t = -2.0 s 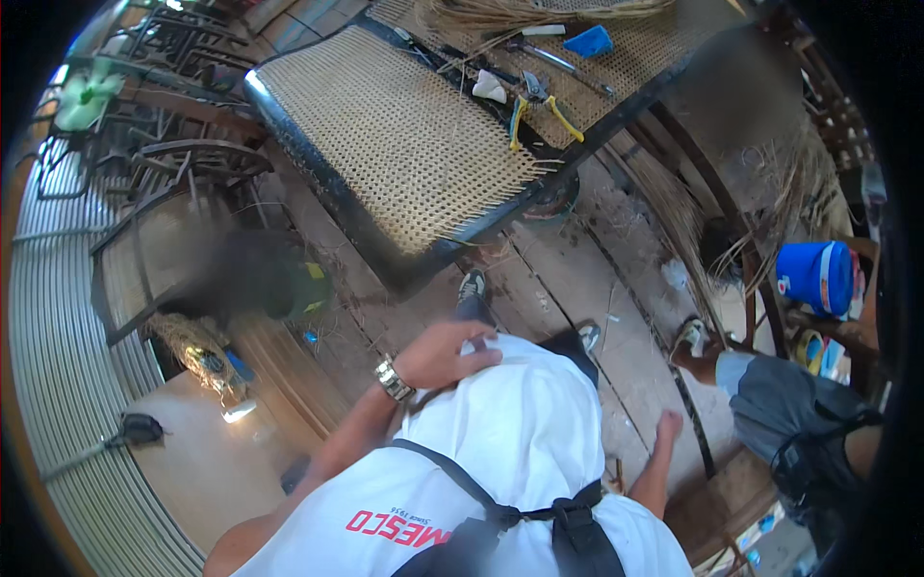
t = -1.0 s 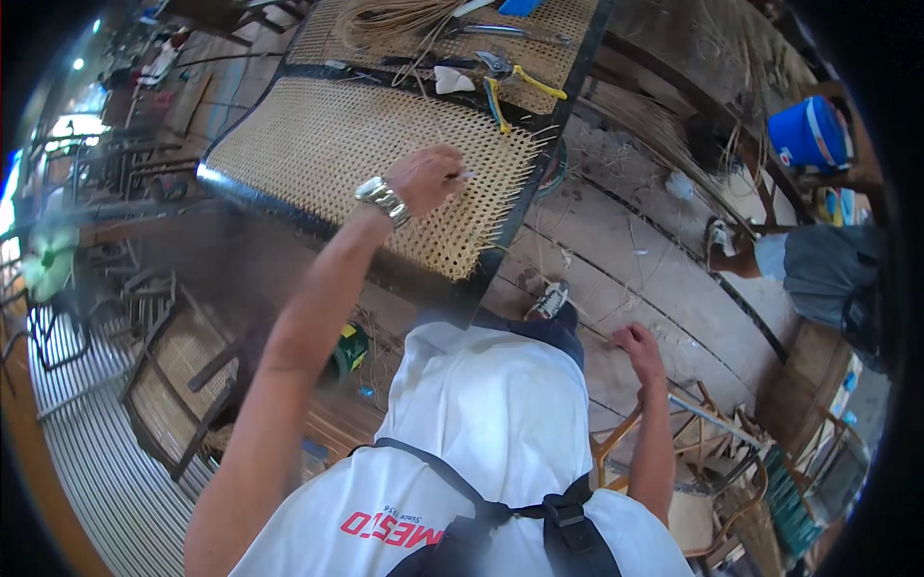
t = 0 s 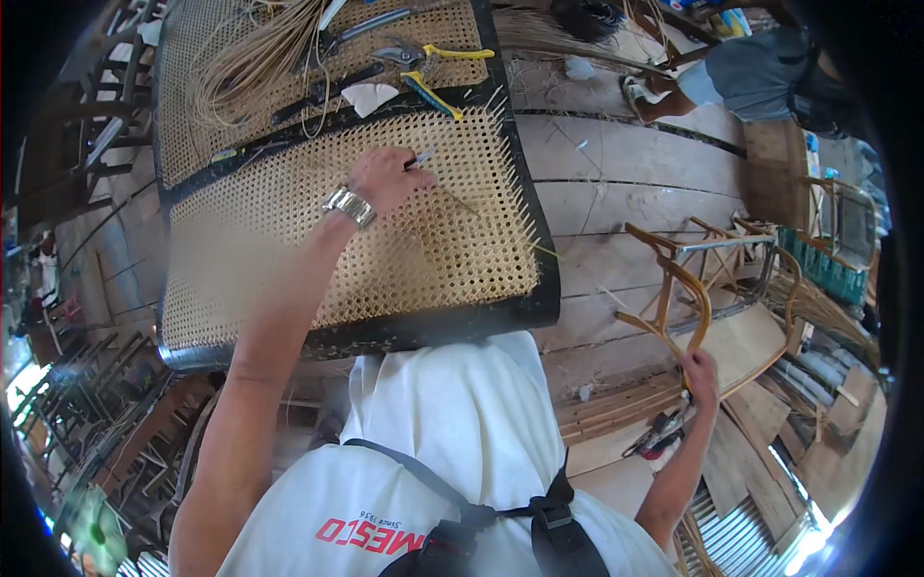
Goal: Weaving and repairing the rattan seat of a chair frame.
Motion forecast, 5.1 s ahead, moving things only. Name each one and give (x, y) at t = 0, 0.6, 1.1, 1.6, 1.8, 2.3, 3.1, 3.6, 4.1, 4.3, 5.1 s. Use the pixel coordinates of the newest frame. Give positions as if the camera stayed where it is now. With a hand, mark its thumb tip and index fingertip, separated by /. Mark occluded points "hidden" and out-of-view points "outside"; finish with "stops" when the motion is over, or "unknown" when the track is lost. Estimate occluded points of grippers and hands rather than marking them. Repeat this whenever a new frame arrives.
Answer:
small metal knife: (420, 159) (248, 105) (479, 179) (445, 179) (457, 162) (465, 176) (463, 197) (462, 210) (423, 164) (425, 164) (435, 191)
single thin rattan strand: (462, 205) (355, 161) (551, 208) (485, 202) (495, 205) (482, 202) (488, 212) (477, 212) (434, 169) (477, 189) (480, 206)
left hand: (439, 179)/(404, 182) (268, 125)/(236, 128) (481, 185)/(473, 186) (434, 178)/(429, 177) (477, 197)/(443, 171) (468, 198)/(442, 184) (461, 210)/(453, 209) (453, 206)/(440, 207) (426, 164)/(386, 165) (417, 163)/(400, 172) (447, 216)/(425, 212)
right hand: (681, 354)/(684, 362) (465, 206)/(455, 187) (640, 192)/(636, 187) (532, 211)/(530, 205) (535, 214)/(533, 209) (505, 206)/(512, 204) (502, 207)/(513, 207) (492, 212)/(501, 216) (452, 168)/(450, 176) (479, 177)/(484, 176) (498, 197)/(507, 200)

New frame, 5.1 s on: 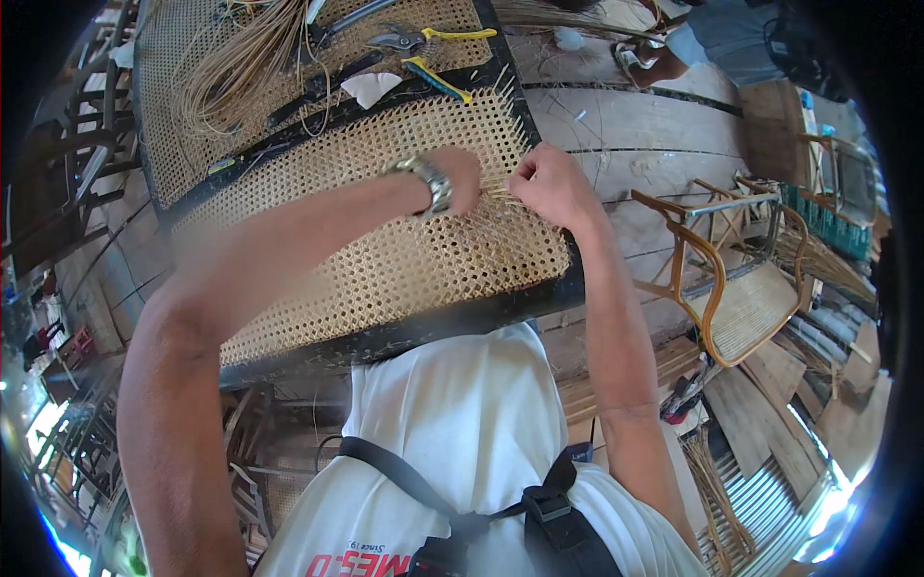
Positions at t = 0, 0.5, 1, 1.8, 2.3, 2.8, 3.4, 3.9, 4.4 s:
small metal knife: (451, 177) (458, 192) (326, 104) (385, 126) (427, 145) (455, 152) (315, 160) (458, 237) (414, 222)
single thin rattan strand: (500, 189) (503, 186) (431, 161) (520, 200) (567, 224) (518, 207) (438, 183) (503, 190) (479, 192)
left hand: (465, 202)/(442, 200) (489, 185)/(449, 201) (337, 113)/(306, 110) (415, 162)/(391, 159) (441, 160)/(427, 135) (465, 174)/(436, 165) (327, 159)/(318, 145) (464, 249)/(448, 215) (425, 237)/(407, 216)
right hand: (517, 178)/(525, 179) (498, 195)/(506, 190) (505, 201)/(516, 188) (486, 207)/(492, 206) (585, 214)/(588, 234) (586, 233)/(602, 255) (355, 370)/(342, 315) (567, 237)/(573, 197) (520, 256)/(527, 245)

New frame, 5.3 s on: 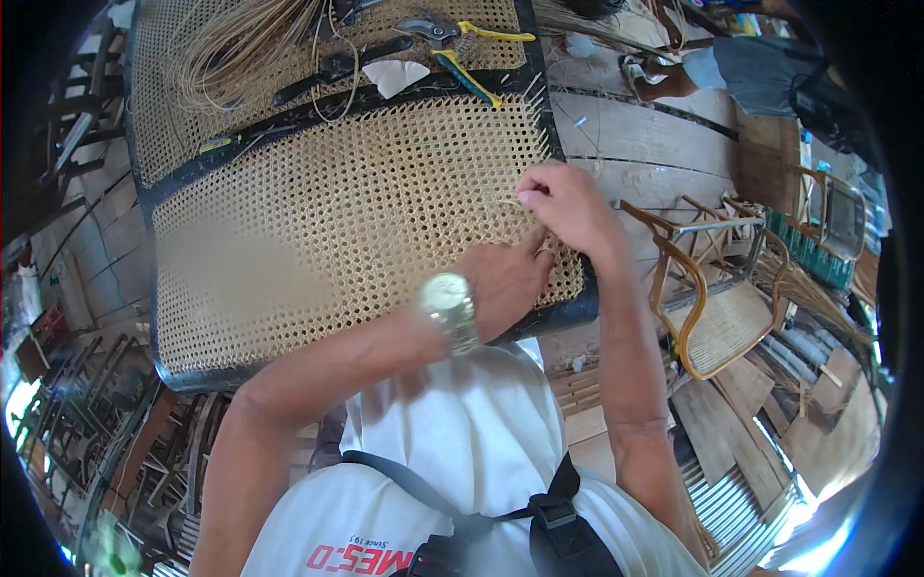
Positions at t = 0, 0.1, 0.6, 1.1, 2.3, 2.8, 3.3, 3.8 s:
small metal knife: hidden hidden hidden hidden hidden (486, 182) (381, 74) (466, 184)
single thin rattan strand: (508, 198) (508, 203) (511, 196) (517, 193) (501, 187) (491, 199) (442, 142) (510, 197)
left hand: (528, 273)/(526, 262) (494, 271)/(491, 261) (461, 196)/(452, 189) (471, 204)/(464, 207) (475, 192)/(430, 192) (472, 185)/(455, 174) (394, 101)/(354, 87) (453, 173)/(438, 180)
right hand: (529, 188)/(529, 184) (526, 199)/(529, 200) (540, 193)/(538, 194) (536, 191)/(538, 192) (521, 178)/(530, 196) (503, 203)/(515, 204) (457, 161)/(465, 161) (538, 197)/(540, 202)

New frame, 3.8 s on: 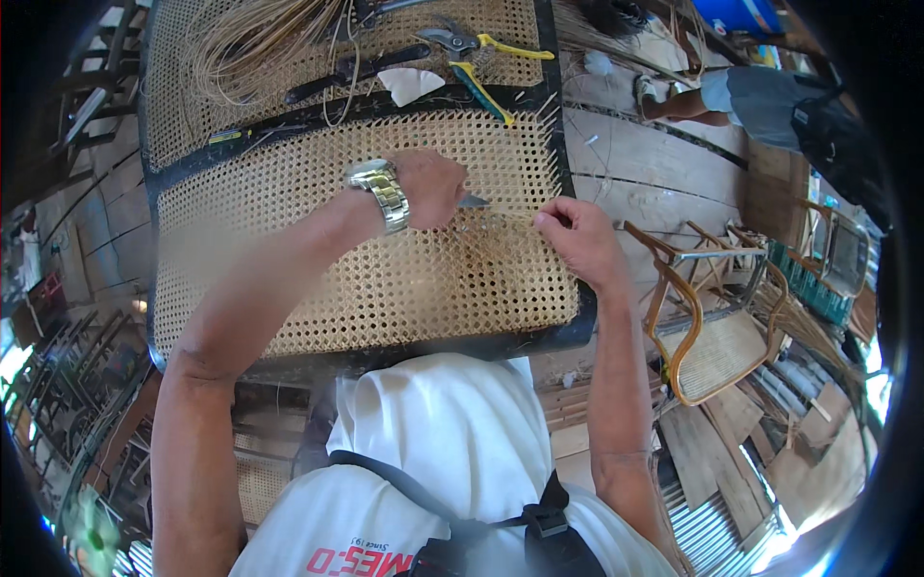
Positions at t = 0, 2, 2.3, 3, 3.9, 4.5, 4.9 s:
small metal knife: (471, 201) (479, 214) hidden hidden hidden (486, 186) (383, 82)
single thin rattan strand: (513, 218) (491, 211) (507, 209) (503, 212) (490, 205) (484, 206) (428, 133)
left hand: (458, 189)/(443, 194) (458, 213)/(448, 216) (487, 208)/(452, 204) (458, 207)/(443, 202) (467, 200)/(432, 195) (460, 200)/(448, 183) (401, 103)/(373, 79)
right hand: (540, 219)/(542, 224) (500, 207)/(512, 211) (522, 209)/(533, 224) (522, 210)/(528, 216) (510, 199)/(520, 216) (502, 219)/(505, 203) (442, 161)/(443, 166)

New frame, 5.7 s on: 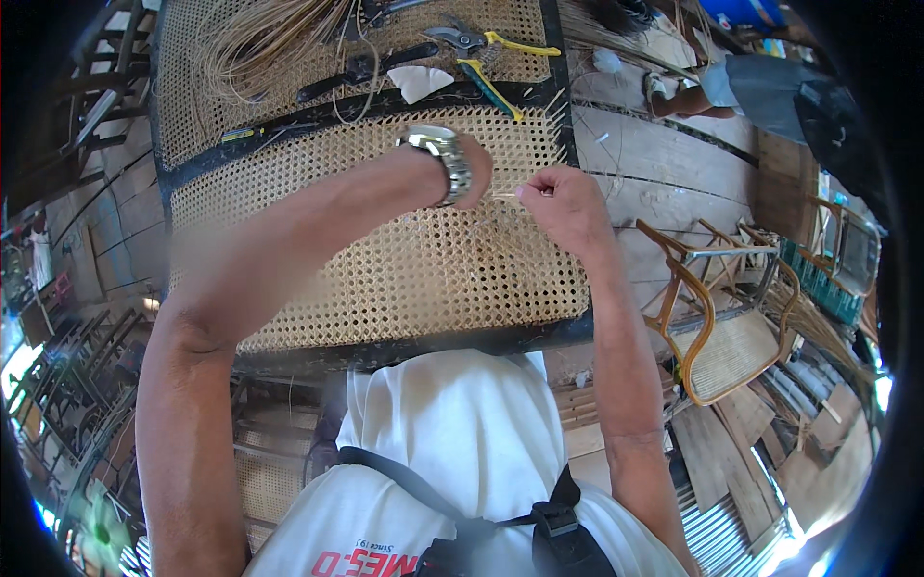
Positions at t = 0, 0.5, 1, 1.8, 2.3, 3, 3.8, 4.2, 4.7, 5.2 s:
small metal knife: (472, 191) (473, 194) (474, 187) (475, 175) (420, 5) (449, 112) (466, 185) (462, 183) (458, 181) (453, 179)
single thin rattan strand: (504, 195) (493, 194) (492, 195) (497, 198) (453, 78) (491, 189) (482, 189) (477, 184) (409, 89) (477, 183)
left hand: (454, 183)/(443, 187) (471, 181)/(457, 205) (494, 194)/(449, 209) (483, 189)/(467, 182) (443, 45)/(423, 44) (451, 178)/(443, 173) (445, 190)/(440, 189) (484, 185)/(439, 193) (379, 47)/(345, 52) (439, 173)/(418, 175)
right hand: (524, 189)/(531, 195) (507, 189)/(515, 195) (503, 194)/(511, 197) (506, 201)/(511, 200) (470, 110)/(454, 112) (507, 179)/(515, 188) (489, 184)/(502, 193) (489, 188)/(496, 188) (439, 118)/(434, 132) (501, 177)/(506, 185)

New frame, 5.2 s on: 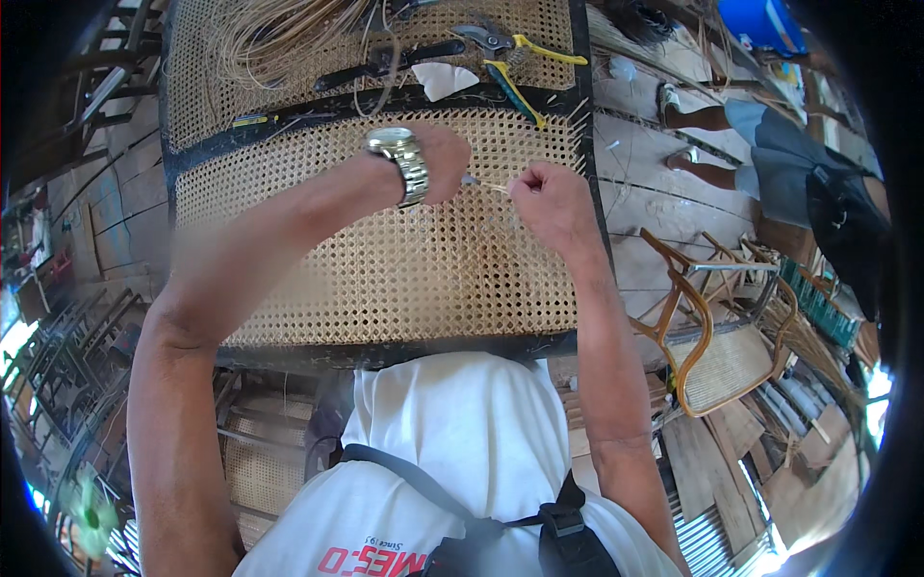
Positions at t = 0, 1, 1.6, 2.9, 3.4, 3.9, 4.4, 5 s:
single thin rattan strand: (494, 186) (493, 190) (482, 184) (486, 175) (486, 178) (478, 175) stops
left hand: (456, 174)/(434, 174) (451, 185)/(444, 181) (456, 178)/(435, 189) (437, 158)/(436, 156) (450, 178)/(442, 170) (442, 165)/(426, 163) (444, 174)/(434, 161) (445, 176)/(440, 170)
right hand: (518, 183)/(522, 191) (498, 183)/(507, 191) (492, 180)/(500, 189) (509, 174)/(514, 181) (499, 178)/(504, 188) (497, 165)/(499, 179) (505, 175)/(509, 182) (494, 171)/(500, 181)

